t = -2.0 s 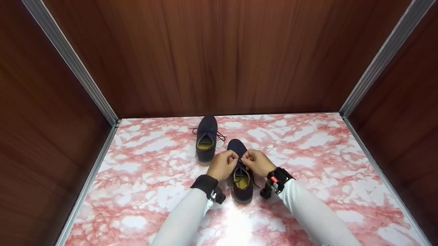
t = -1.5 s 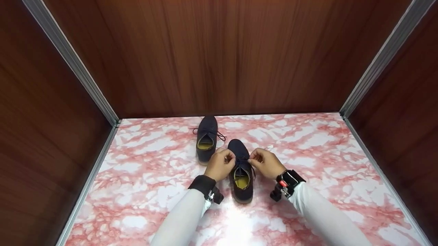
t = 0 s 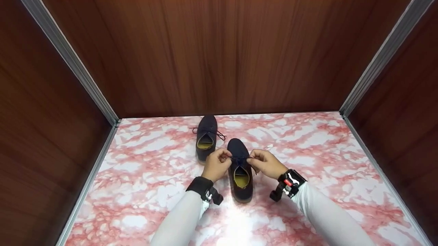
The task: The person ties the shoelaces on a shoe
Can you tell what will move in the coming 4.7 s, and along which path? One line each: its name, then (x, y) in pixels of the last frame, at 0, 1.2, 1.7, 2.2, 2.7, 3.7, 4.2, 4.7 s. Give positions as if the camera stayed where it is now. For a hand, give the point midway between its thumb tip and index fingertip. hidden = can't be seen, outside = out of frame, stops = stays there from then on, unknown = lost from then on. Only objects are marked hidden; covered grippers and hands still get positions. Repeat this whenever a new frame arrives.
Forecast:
right hand: (253, 160) (261, 163) (260, 159) (262, 160) (262, 161) (264, 153) (265, 159) (269, 161)

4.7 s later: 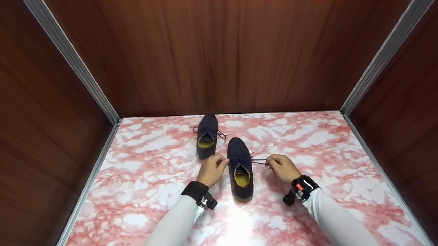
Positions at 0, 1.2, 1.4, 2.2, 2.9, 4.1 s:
right hand: (270, 160) (261, 155) (252, 159) (262, 157) (261, 167) (276, 161)

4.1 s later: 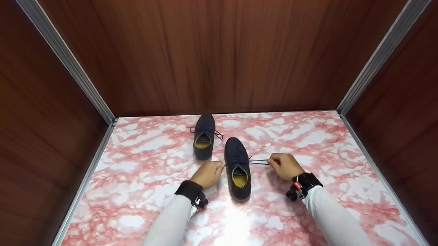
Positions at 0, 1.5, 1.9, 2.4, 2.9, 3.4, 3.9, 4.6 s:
navy lace-up shoe with yellow insole: (237, 169) (237, 170) (237, 170) (237, 169) (238, 164) (236, 147) (234, 143) (233, 140)
left hand: (224, 167) (226, 173) (231, 169) (237, 171) (237, 164) (235, 151) stops
right hand: (273, 161) (272, 162) (266, 164) (253, 172) (250, 171) (247, 154) (245, 147) (247, 145)

